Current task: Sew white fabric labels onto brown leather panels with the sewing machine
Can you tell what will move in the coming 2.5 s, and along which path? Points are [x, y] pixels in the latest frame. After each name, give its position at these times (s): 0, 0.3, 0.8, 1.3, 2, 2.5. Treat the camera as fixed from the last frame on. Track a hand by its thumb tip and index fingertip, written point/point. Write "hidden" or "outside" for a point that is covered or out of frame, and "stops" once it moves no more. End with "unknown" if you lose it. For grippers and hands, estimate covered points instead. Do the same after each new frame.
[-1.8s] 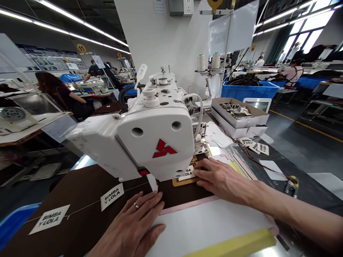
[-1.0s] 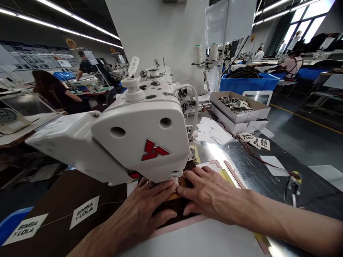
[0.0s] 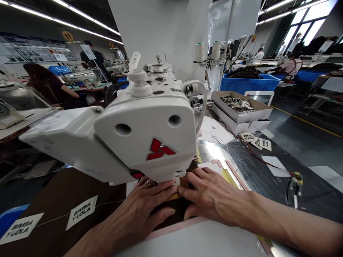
white BIMBA Y LOLA label: [176, 185] [173, 186] [172, 187] [172, 185] [174, 179] [170, 180]
brown leather panel: [178, 206] [180, 205] [180, 205] [181, 204] [179, 192] [172, 195]
left hand: [166, 206]/[179, 188] [168, 208]/[179, 188] [167, 206]/[179, 188] [169, 202]/[180, 186] [163, 205]/[172, 183] [145, 219]/[153, 196]
right hand: [182, 214]/[180, 194] [205, 222]/[197, 196] [215, 211]/[211, 195] [220, 205]/[214, 189] [219, 210]/[217, 195] [223, 200]/[215, 193]

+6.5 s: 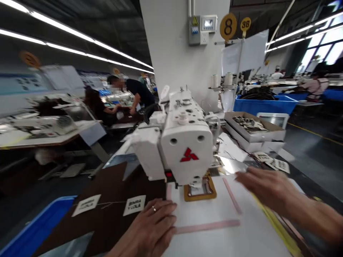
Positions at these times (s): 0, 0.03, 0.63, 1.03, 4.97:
left hand: [170, 229]/[178, 223] [171, 228]/[179, 223] [194, 232]/[196, 213] [196, 236]/[197, 204] [180, 217]/[180, 201]

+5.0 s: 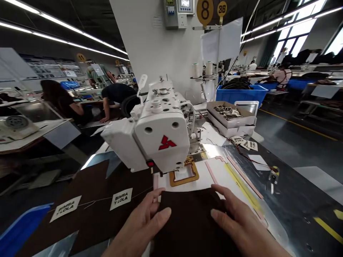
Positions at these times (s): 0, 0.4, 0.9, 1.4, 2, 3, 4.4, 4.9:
brown leather panel: [190, 225] [190, 209] [197, 200] [191, 201] [190, 199] [182, 191] [183, 184] [183, 184]
left hand: [162, 201]/[164, 188] [164, 195]/[163, 181] [161, 181]/[160, 185] [160, 182]/[155, 188] [174, 210]/[169, 185] [148, 211]/[151, 186] unknown
right hand: [215, 211]/[211, 187] [208, 185]/[207, 168] [206, 168]/[203, 154] [205, 201]/[199, 185] [202, 196]/[196, 179] [205, 184]/[198, 174] [217, 208]/[211, 192] [227, 188]/[217, 181]

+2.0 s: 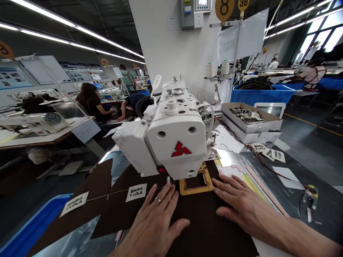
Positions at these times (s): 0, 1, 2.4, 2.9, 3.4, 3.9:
brown leather panel: [203, 211] [194, 199] [195, 191] stops
left hand: [185, 220]/[180, 191] [157, 216]/[161, 189] unknown
right hand: [217, 209]/[209, 187] [220, 195]/[212, 182] [236, 228]/[227, 206] [250, 206]/[236, 194] [237, 225]/[228, 208] [237, 227]/[229, 211]

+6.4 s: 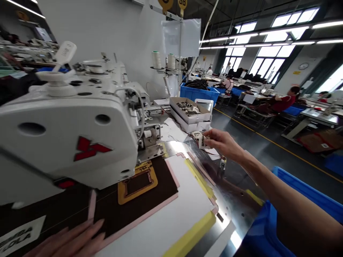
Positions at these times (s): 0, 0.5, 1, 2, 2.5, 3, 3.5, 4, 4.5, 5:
white BIMBA Y LOLA label: [203, 141] [136, 221] [136, 212] [136, 187] [136, 187] [134, 188] [129, 192] stops
right hand: [204, 141]/[202, 139] [148, 217]/[134, 208] [141, 203]/[148, 202] [145, 184]/[145, 189] [146, 194]/[146, 194] [141, 201]/[138, 193] [136, 215]/[128, 195] [136, 214]/[127, 196] [137, 214]/[127, 196] [137, 212]/[130, 197]

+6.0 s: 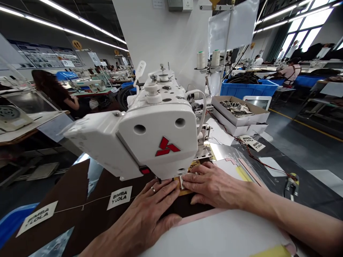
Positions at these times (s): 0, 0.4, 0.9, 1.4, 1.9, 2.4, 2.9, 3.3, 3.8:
white BIMBA Y LOLA label: [183, 182] [183, 182] [183, 183] [183, 183] [183, 182] [183, 176] [183, 176] [173, 184] [173, 184]
left hand: [175, 216]/[181, 189] [169, 213]/[175, 190] [168, 213]/[173, 193] [166, 213]/[173, 193] [164, 212]/[171, 193] [161, 205]/[167, 192] [158, 211]/[164, 195] [153, 216]/[160, 200] [147, 218]/[155, 205]
right hand: [190, 204]/[181, 186] [191, 202]/[181, 186] [192, 201]/[181, 186] [191, 201]/[180, 185] [191, 197]/[181, 184] [190, 186]/[182, 176] [192, 188]/[184, 177] [197, 192]/[188, 180] [208, 196]/[200, 188]

